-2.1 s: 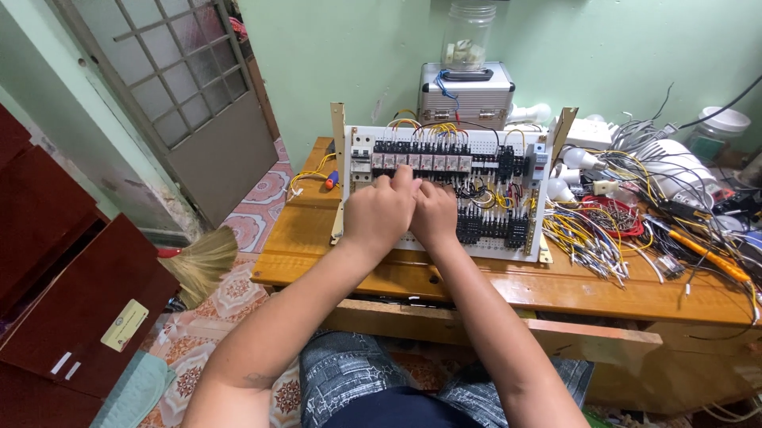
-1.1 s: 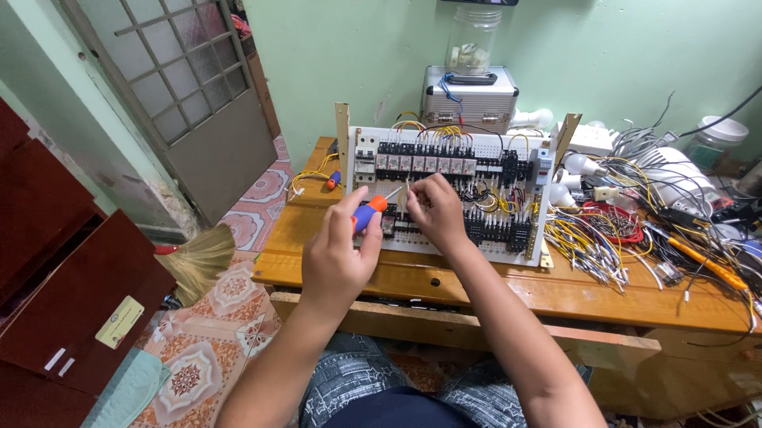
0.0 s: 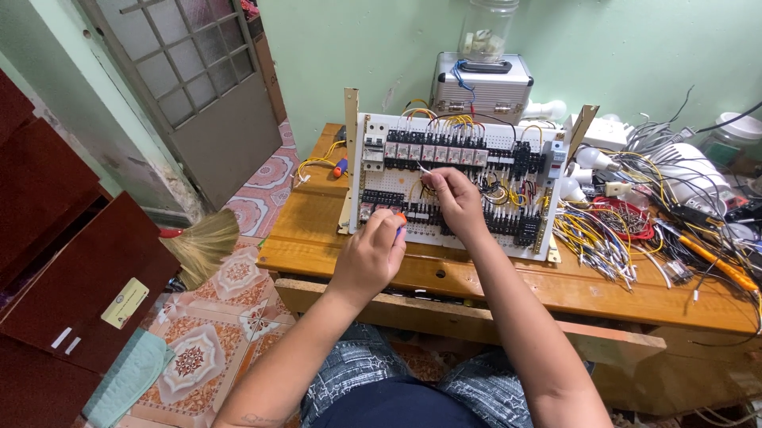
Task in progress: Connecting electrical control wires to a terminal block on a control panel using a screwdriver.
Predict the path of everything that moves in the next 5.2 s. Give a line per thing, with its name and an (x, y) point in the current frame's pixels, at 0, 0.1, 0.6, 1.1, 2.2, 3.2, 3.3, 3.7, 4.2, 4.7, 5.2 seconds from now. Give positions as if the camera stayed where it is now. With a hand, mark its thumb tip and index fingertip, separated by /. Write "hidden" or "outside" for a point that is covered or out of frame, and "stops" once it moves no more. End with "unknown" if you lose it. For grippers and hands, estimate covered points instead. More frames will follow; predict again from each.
blue and orange screwdriver: (400, 221) (402, 221) hidden hidden hidden (408, 221) (411, 221) (421, 224) (416, 227) (414, 225) (413, 231)
left hand: (401, 232)/(403, 225) (404, 237)/(408, 230) (410, 236)/(402, 225) (414, 242)/(413, 229) (409, 229)/(412, 231) (402, 234)/(406, 228) (400, 232)/(406, 225) (402, 232)/(403, 233) (414, 236)/(406, 216) (416, 239)/(405, 210) (417, 239)/(409, 204)
right hand: (435, 175)/(426, 177) (429, 183)/(422, 182) (419, 211)/(416, 203) (413, 219)/(414, 206) stops

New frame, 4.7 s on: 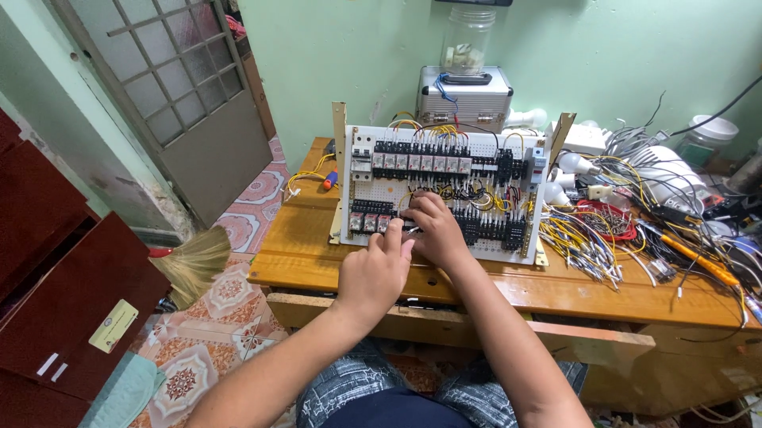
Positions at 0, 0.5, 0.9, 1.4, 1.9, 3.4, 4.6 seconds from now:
blue and orange screwdriver: (406, 234) (405, 241) (402, 239) (395, 235) (397, 240) (387, 322) (367, 327)
yellow wire with white ferrules: (402, 199) (403, 199) (403, 199) (417, 194) (432, 183) (462, 289) (431, 295)
left hand: (408, 248)/(397, 220) (409, 248)/(400, 214) (411, 247)/(399, 205) (404, 245)/(388, 199) (403, 251)/(394, 208) (424, 332)/(425, 293) (374, 314)/(388, 294)
right hand: (398, 230)/(404, 214) (402, 231)/(405, 216) (403, 231)/(405, 215) (435, 208)/(423, 199) (435, 179)/(429, 172) (462, 291)/(457, 283) (480, 308)/(468, 296)

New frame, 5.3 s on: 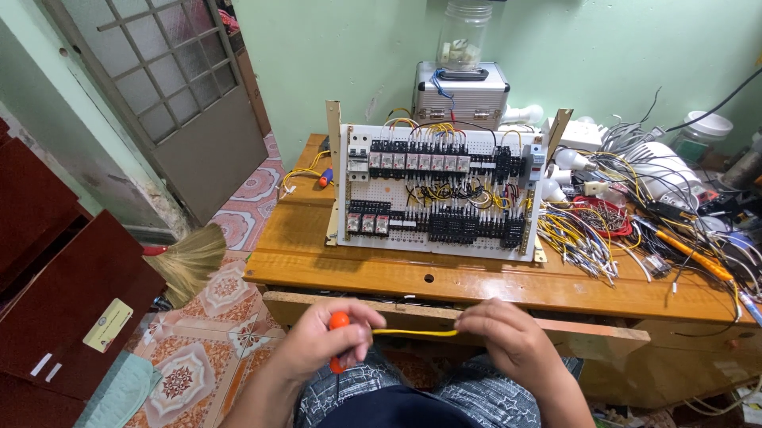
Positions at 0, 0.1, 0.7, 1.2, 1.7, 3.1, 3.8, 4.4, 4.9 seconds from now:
blue and orange screwdriver: (338, 351) (336, 343) (343, 380) (328, 331) (341, 344) (319, 326) (323, 324) (329, 301) (290, 231)
yellow wire with white ferrules: (417, 333) (407, 337) (428, 355) (390, 332) (407, 315) (598, 235) hidden hidden hidden
left hand: (371, 331)/(383, 327) (366, 320)/(379, 303) (378, 381)/(387, 366) (342, 301)/(333, 290) (358, 324)/(359, 309) (334, 294)/(341, 284) (335, 295)/(343, 284) (321, 278)/(333, 263) (262, 232)/(278, 227)
right hand: (484, 325)/(458, 325) (470, 341)/(450, 346) (509, 336)/(475, 326) (464, 362)/(435, 354) (468, 315)/(456, 311) (619, 247)/(609, 240) (614, 249)/(601, 237) (600, 249)/(590, 239) (595, 247)/(589, 242)

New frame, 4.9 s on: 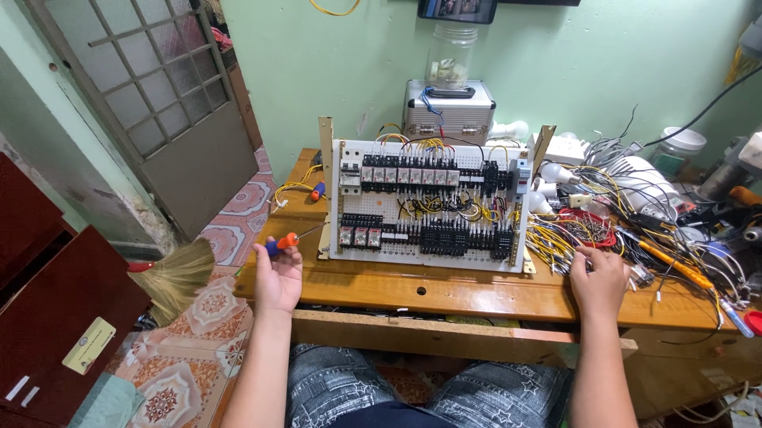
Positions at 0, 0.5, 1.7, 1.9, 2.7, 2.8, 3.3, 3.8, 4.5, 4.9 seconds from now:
blue and orange screwdriver: (283, 244) (286, 251) (290, 245) (322, 223) (401, 195) (400, 193) hidden hidden (399, 204) (389, 242)
left hand: (255, 245)/(271, 240) (259, 248)/(271, 243) (284, 239)/(267, 235) (325, 219)/(297, 212) (407, 206)/(423, 195) (412, 205)/(428, 181) (422, 195)/(418, 189) (423, 199)/(422, 169) (407, 210)/(408, 183) (395, 245)/(390, 236)
right hand: (581, 257)/(576, 252) (581, 257)/(577, 253) (591, 255)/(588, 247) (484, 245)/(484, 239) (407, 210)/(411, 209) (407, 207)/(411, 210) (407, 208)/(413, 212) (405, 208)/(412, 209) (441, 199)/(439, 197) (437, 194)/(432, 192)

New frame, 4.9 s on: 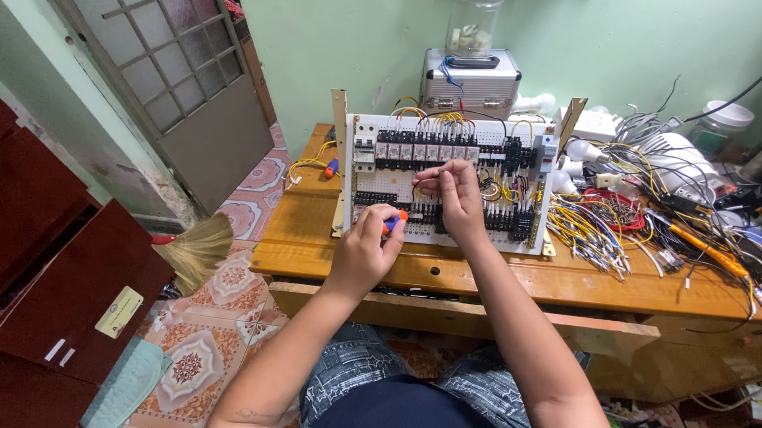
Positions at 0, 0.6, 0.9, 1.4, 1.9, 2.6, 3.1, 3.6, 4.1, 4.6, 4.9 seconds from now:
blue and orange screwdriver: (395, 221) (397, 224) (403, 226) (403, 233) (403, 232) (410, 222) (414, 222) (409, 224) stops
black wire with white ferrules: (426, 182) (429, 177) (425, 191) (415, 188) (419, 196) stops
left hand: (401, 224)/(397, 215) (404, 232)/(401, 227) (410, 245)/(408, 240) (409, 252)/(409, 248) (410, 250)/(416, 243) (422, 238)/(418, 232) (420, 242)/(426, 228) (436, 236)/(421, 217) (425, 237)/(414, 211) (412, 236)/(409, 201) (421, 238)/(408, 202)
right hand: (448, 172)/(443, 169) (427, 183)/(433, 172) (414, 191)/(420, 175) (416, 199)/(422, 184) (412, 203)/(413, 190) stops

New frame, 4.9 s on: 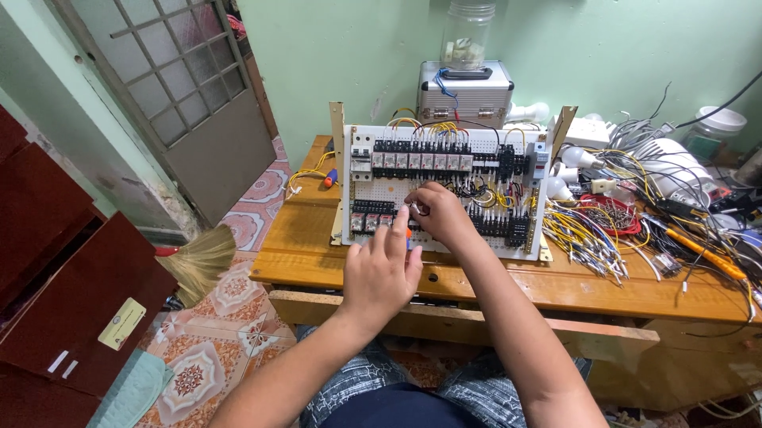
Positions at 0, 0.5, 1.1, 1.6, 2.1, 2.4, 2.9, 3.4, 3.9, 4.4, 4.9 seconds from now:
blue and orange screwdriver: (408, 238) (405, 245) (402, 238) (400, 238) (371, 273) (405, 313) (367, 312) (387, 327) (381, 330) (362, 319) (363, 318)
black wire with white ferrules: (417, 207) (415, 206) (419, 201) (431, 194) (474, 238) (462, 296) (403, 325) (421, 334) (422, 335) (415, 311) (405, 302)
left hand: (419, 246)/(406, 211) (416, 249)/(405, 222) (410, 248)/(396, 199) (416, 246)/(393, 209) (381, 272)/(383, 253) (427, 318)/(424, 295) (392, 303)/(394, 301) (411, 319)/(411, 313) (406, 319)/(402, 326) (373, 293)/(366, 310) (357, 272)/(354, 284)
right hand: (411, 210)/(409, 201) (412, 209)/(408, 200) (412, 204)/(408, 194) (414, 192)/(413, 182) (459, 240)/(454, 230) (436, 294)/(432, 282) (459, 336)/(431, 339) (427, 325)/(411, 312) (420, 344)/(422, 350) (426, 326)/(433, 326) (430, 323)/(427, 318)

